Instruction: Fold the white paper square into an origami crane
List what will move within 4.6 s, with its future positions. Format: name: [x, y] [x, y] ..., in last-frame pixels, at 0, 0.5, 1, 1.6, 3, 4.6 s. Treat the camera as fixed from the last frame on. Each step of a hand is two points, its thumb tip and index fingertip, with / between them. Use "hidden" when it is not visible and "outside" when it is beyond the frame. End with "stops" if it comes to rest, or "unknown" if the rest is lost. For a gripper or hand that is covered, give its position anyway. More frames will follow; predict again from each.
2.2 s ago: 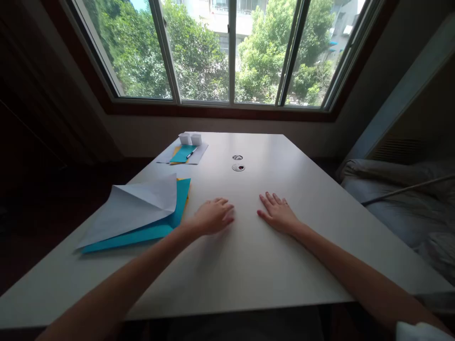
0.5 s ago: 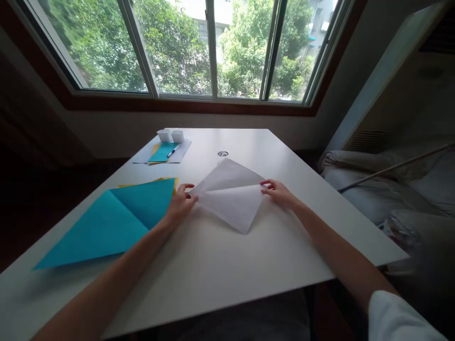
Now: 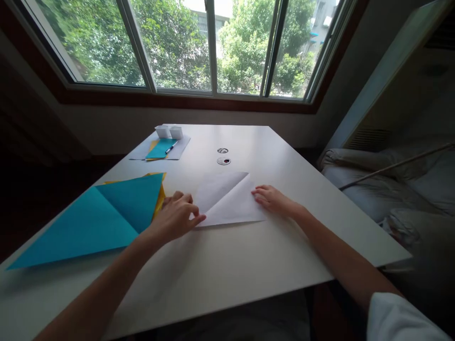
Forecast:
white paper square: [226, 199] [232, 218] [228, 220] [227, 215] [227, 213] [233, 218]
left hand: [205, 216]/[197, 220] [217, 233]/[225, 214] [227, 232]/[226, 209] [205, 231]/[204, 202] [203, 204]/[199, 195] [205, 215]/[210, 208]
right hand: [257, 198]/[251, 194] [256, 200]/[253, 188] [232, 225]/[228, 203] [243, 220]/[241, 196] [254, 198]/[255, 193] [263, 198]/[258, 200]

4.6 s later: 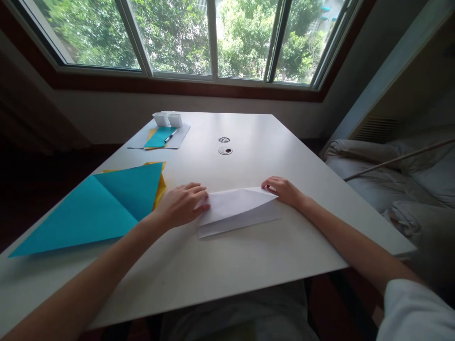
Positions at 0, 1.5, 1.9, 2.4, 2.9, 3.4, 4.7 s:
left hand: [208, 205]/[212, 198] [200, 202]/[204, 200] [202, 197]/[202, 188] [203, 197]/[203, 189] [202, 198]/[202, 189] stops
right hand: [268, 188]/[263, 191] [266, 197]/[260, 194] [266, 193]/[261, 185] [266, 191]/[260, 184] [267, 190]/[261, 180] stops

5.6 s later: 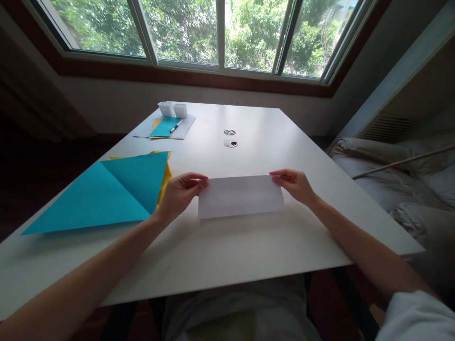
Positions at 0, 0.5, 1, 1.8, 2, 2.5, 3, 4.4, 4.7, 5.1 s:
white paper square: [241, 197] [242, 204] [242, 204] [242, 205] [242, 205] [241, 206] [241, 206] [241, 205] [243, 196] [241, 206]
left hand: [209, 184]/[208, 180] [212, 192]/[213, 193] [213, 192]/[217, 192] [223, 198]/[224, 204] [230, 199]/[222, 205] [237, 208]/[224, 203] [240, 220]/[225, 204] [206, 231]/[225, 194] [232, 239]/[237, 215] [233, 211]/[231, 206]
right hand: [274, 181]/[270, 175] [270, 189]/[264, 186] [268, 189]/[263, 188] [267, 193]/[256, 196] [263, 195]/[256, 197] [246, 209]/[258, 199] [241, 224]/[258, 203] [287, 229]/[259, 198] [270, 221]/[258, 203] [255, 234]/[247, 218]

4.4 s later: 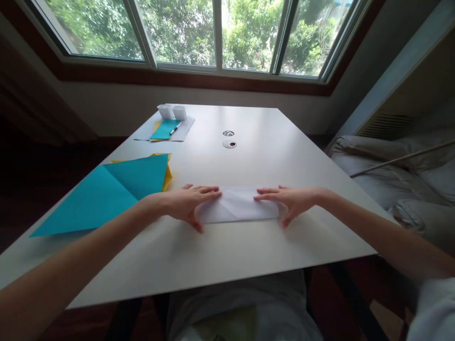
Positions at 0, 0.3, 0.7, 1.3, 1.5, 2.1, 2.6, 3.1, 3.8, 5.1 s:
white paper square: [238, 205] [241, 196] [238, 205] [244, 208] [245, 208] [241, 198] [241, 199] [241, 200] [239, 194] [242, 194]
left hand: [205, 230]/[223, 194] [230, 237]/[235, 214] [231, 210]/[229, 205] [232, 235]/[238, 210] [229, 240]/[247, 233] [228, 248]/[241, 239] [216, 225]/[232, 216] [221, 216]/[231, 215] [224, 209]/[230, 206] [228, 202]/[226, 185]
right hand: [283, 227]/[256, 197] [267, 219]/[255, 202] [252, 232]/[244, 216] [238, 197]/[226, 184] unknown

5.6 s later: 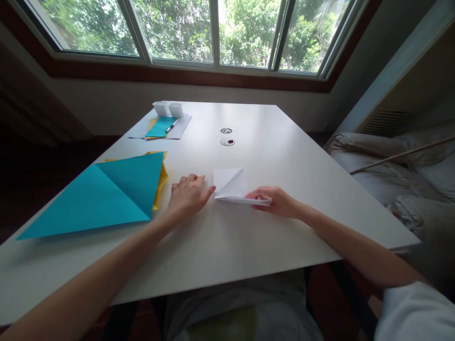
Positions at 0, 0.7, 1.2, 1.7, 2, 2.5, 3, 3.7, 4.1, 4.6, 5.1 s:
white paper square: [235, 190] [234, 194] [244, 201] [245, 203] [244, 205] [242, 209] stops
left hand: [214, 185]/[207, 179] [223, 187]/[222, 177] [232, 197]/[237, 188] [229, 193]/[228, 185] [227, 192]/[227, 186] [227, 193]/[228, 189] [225, 195]/[230, 197] [227, 202]/[234, 201] [232, 207]/[234, 201] [236, 218]/[233, 199] [238, 226]/[234, 198]
right hand: [256, 208]/[247, 196] [256, 213]/[245, 203] [256, 191]/[257, 189] [255, 191]/[255, 182] [257, 189]/[251, 180] [256, 190]/[249, 186] [251, 194]/[245, 192] [250, 196]/[244, 200] [245, 207]/[246, 201] [244, 214]/[246, 201] [243, 227]/[246, 202]

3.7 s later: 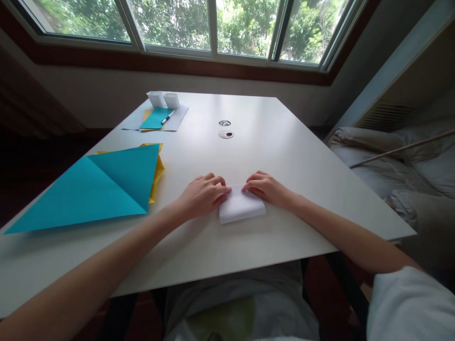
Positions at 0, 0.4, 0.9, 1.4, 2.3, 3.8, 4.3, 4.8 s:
white paper square: [240, 205] [240, 204] [239, 204] [239, 202] [239, 204] [239, 177] [242, 168] [246, 159]
left hand: [226, 194]/[232, 193] [231, 199]/[233, 193] [234, 210]/[232, 191] [237, 218]/[233, 190] [228, 225]/[231, 189] [224, 186]/[220, 167] [228, 188]/[225, 192] [237, 187]/[235, 192]
right hand: [249, 188]/[243, 192] [244, 199]/[245, 193] [243, 206]/[245, 193] [242, 219]/[245, 194] [253, 222]/[244, 189] [252, 188]/[255, 157] [257, 176]/[253, 167] [241, 192]/[240, 190]

